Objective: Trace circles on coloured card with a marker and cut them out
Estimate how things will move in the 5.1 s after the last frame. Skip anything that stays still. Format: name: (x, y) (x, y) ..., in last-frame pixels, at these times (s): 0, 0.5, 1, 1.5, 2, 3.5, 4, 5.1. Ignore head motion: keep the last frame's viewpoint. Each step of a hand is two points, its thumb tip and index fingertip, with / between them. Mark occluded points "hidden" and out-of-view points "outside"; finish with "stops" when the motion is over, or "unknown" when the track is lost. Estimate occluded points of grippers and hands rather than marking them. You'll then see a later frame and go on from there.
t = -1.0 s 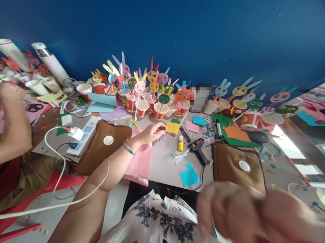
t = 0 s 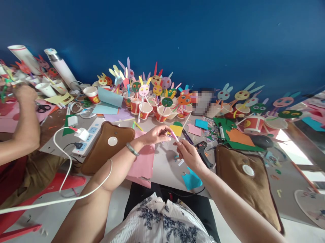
thin pale pink stick: (175, 136) (172, 141) (178, 144) (176, 141) (172, 139) (166, 141) (173, 142) hidden
left hand: (172, 139)/(172, 134) (176, 136)/(170, 139) (167, 123)/(162, 129) (167, 135)/(167, 137) (168, 140)/(164, 142) (165, 141)/(166, 143) (172, 144)/(171, 141) (164, 138)/(166, 138)
right hand: (177, 141)/(173, 146) (174, 142)/(170, 149) (180, 149)/(179, 151) (180, 146)/(178, 143) (177, 144)/(173, 139) (170, 143)/(168, 143) (172, 144)/(170, 142) (200, 127)/(200, 126)

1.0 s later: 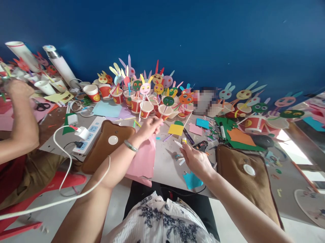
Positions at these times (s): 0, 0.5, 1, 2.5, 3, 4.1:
thin pale pink stick: (179, 144) (177, 141) (173, 138) (167, 140) (174, 141) hidden
left hand: (169, 122)/(163, 128) (168, 135)/(168, 137) (169, 140)/(165, 142) (166, 141)/(167, 143) (173, 143)/(172, 140) (165, 138)/(167, 138)
right hand: (181, 149)/(180, 150) (181, 146)/(179, 143) (178, 143)/(174, 138) (171, 143)/(169, 142) (173, 144)/(171, 141) (201, 127)/(201, 125)

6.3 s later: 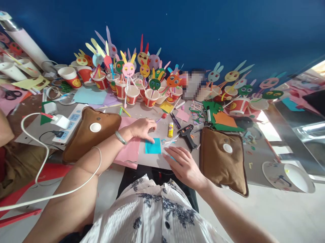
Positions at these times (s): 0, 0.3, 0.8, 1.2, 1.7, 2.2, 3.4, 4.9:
small blue card square: (153, 146) (153, 145) (154, 144) (154, 144) (154, 139) (153, 133) (152, 128) (152, 129)
notched blue card scrap: (177, 159) (177, 159) (177, 158) (177, 150) (169, 144) (158, 150) (160, 134) (160, 136)
brown hot water bag: (223, 159) (223, 159) (223, 159) (223, 159) (223, 159) (223, 159) (223, 159) (233, 158)
left hand: (154, 143)/(152, 132) (153, 143)/(152, 132) (155, 143)/(153, 130) (155, 142)/(153, 130) (155, 135)/(154, 131) (152, 128)/(154, 128) (156, 139)/(156, 138) (156, 146)/(154, 138)
right hand: (172, 160)/(164, 155) (193, 158)/(190, 156) (181, 154)/(179, 150) (181, 150)/(181, 149) (173, 146)/(175, 135) (162, 151)/(161, 143) (162, 136)/(162, 133) (227, 157)/(227, 147)

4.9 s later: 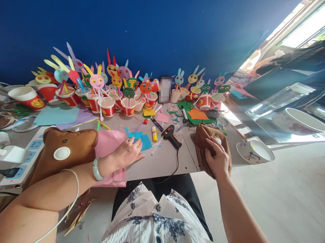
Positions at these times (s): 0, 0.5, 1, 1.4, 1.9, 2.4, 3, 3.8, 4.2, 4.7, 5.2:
brown hot water bag: (62, 155) (62, 155) (62, 155) (62, 155) (62, 155) (55, 165) (63, 164) (57, 170) (60, 165) (58, 162) (56, 168)
left hand: (143, 155)/(139, 147) (142, 155)/(138, 147) (144, 156)/(138, 149) (145, 154)/(139, 148) (135, 146)/(135, 150) (104, 149)/(102, 136) (90, 149)/(87, 148) (66, 146)/(63, 149) (91, 150)/(94, 144) (52, 144)/(51, 128) (88, 149)/(94, 141)
right hand: (208, 148)/(205, 139) (203, 148)/(200, 140) (195, 146)/(194, 138) (175, 152)/(173, 141) (131, 168)/(137, 144) (132, 165)/(135, 150) stops

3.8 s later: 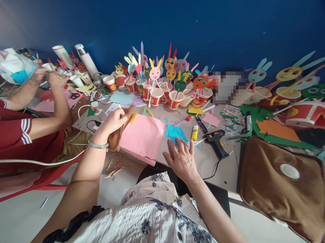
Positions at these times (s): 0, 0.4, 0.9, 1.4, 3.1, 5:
large pink paper sheet: (143, 137) (143, 137) (143, 137) (143, 137) (133, 126) (152, 131)
left hand: (125, 118)/(123, 119) (138, 127)/(140, 123) (118, 115)/(120, 104) (136, 126)/(141, 122) (129, 125)/(127, 129) (171, 162)/(170, 161)
right hand: (165, 151)/(169, 140) (165, 151)/(170, 141) (166, 152)/(170, 141) (166, 151)/(169, 141) (143, 124)/(142, 121) unknown

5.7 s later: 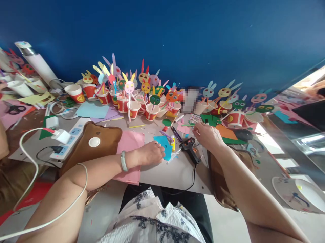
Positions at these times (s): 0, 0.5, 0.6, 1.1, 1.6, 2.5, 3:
small blue card square: (160, 140) (159, 136) (160, 136) (164, 139) (168, 136) (169, 140) (165, 145)
left hand: (161, 158)/(158, 158) (160, 159)/(160, 151) (160, 160)/(160, 151) (158, 157)/(159, 150) (157, 155)/(153, 154) stops
right hand: (195, 130)/(193, 130) (169, 150)/(166, 149) (164, 155)/(163, 151) (162, 163)/(165, 154) (166, 158)/(169, 156) (163, 158)/(166, 152) (175, 143)/(175, 140)

